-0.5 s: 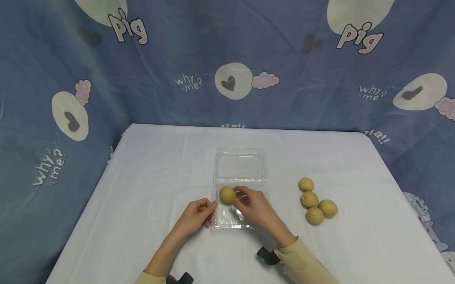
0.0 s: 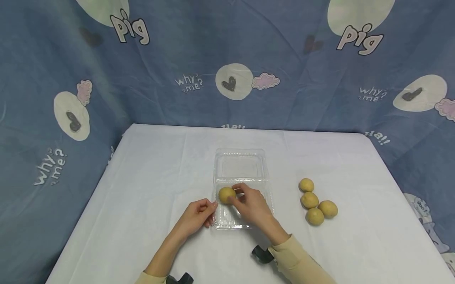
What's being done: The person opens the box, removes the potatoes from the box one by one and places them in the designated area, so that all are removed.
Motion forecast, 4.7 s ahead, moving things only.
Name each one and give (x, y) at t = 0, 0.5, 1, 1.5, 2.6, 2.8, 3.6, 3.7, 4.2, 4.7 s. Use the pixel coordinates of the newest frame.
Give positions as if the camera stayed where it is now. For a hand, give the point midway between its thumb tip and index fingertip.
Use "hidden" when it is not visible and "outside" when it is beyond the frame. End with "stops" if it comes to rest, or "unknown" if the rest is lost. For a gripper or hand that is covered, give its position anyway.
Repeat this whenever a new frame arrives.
yellow potato: (227, 196) (226, 197) (227, 199) (229, 200) (239, 196) (240, 196) (248, 200) (251, 200) (258, 204) (269, 208)
right hand: (224, 192) (222, 194) (220, 197) (222, 198) (231, 196) (232, 196) (242, 199) (243, 200) (252, 203) (263, 208)

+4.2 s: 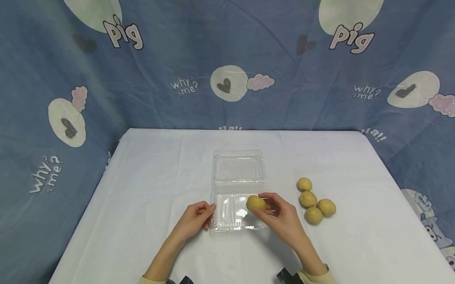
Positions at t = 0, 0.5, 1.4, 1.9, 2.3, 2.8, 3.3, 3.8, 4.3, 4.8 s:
yellow potato: (256, 204) (267, 208) (279, 217) (288, 227) (293, 231) (306, 236) (318, 239) (329, 234) (328, 229) (331, 228)
right hand: (249, 203) (260, 208) (273, 217) (281, 226) (286, 229) (299, 233) (311, 235) (323, 230) (324, 226) (326, 223)

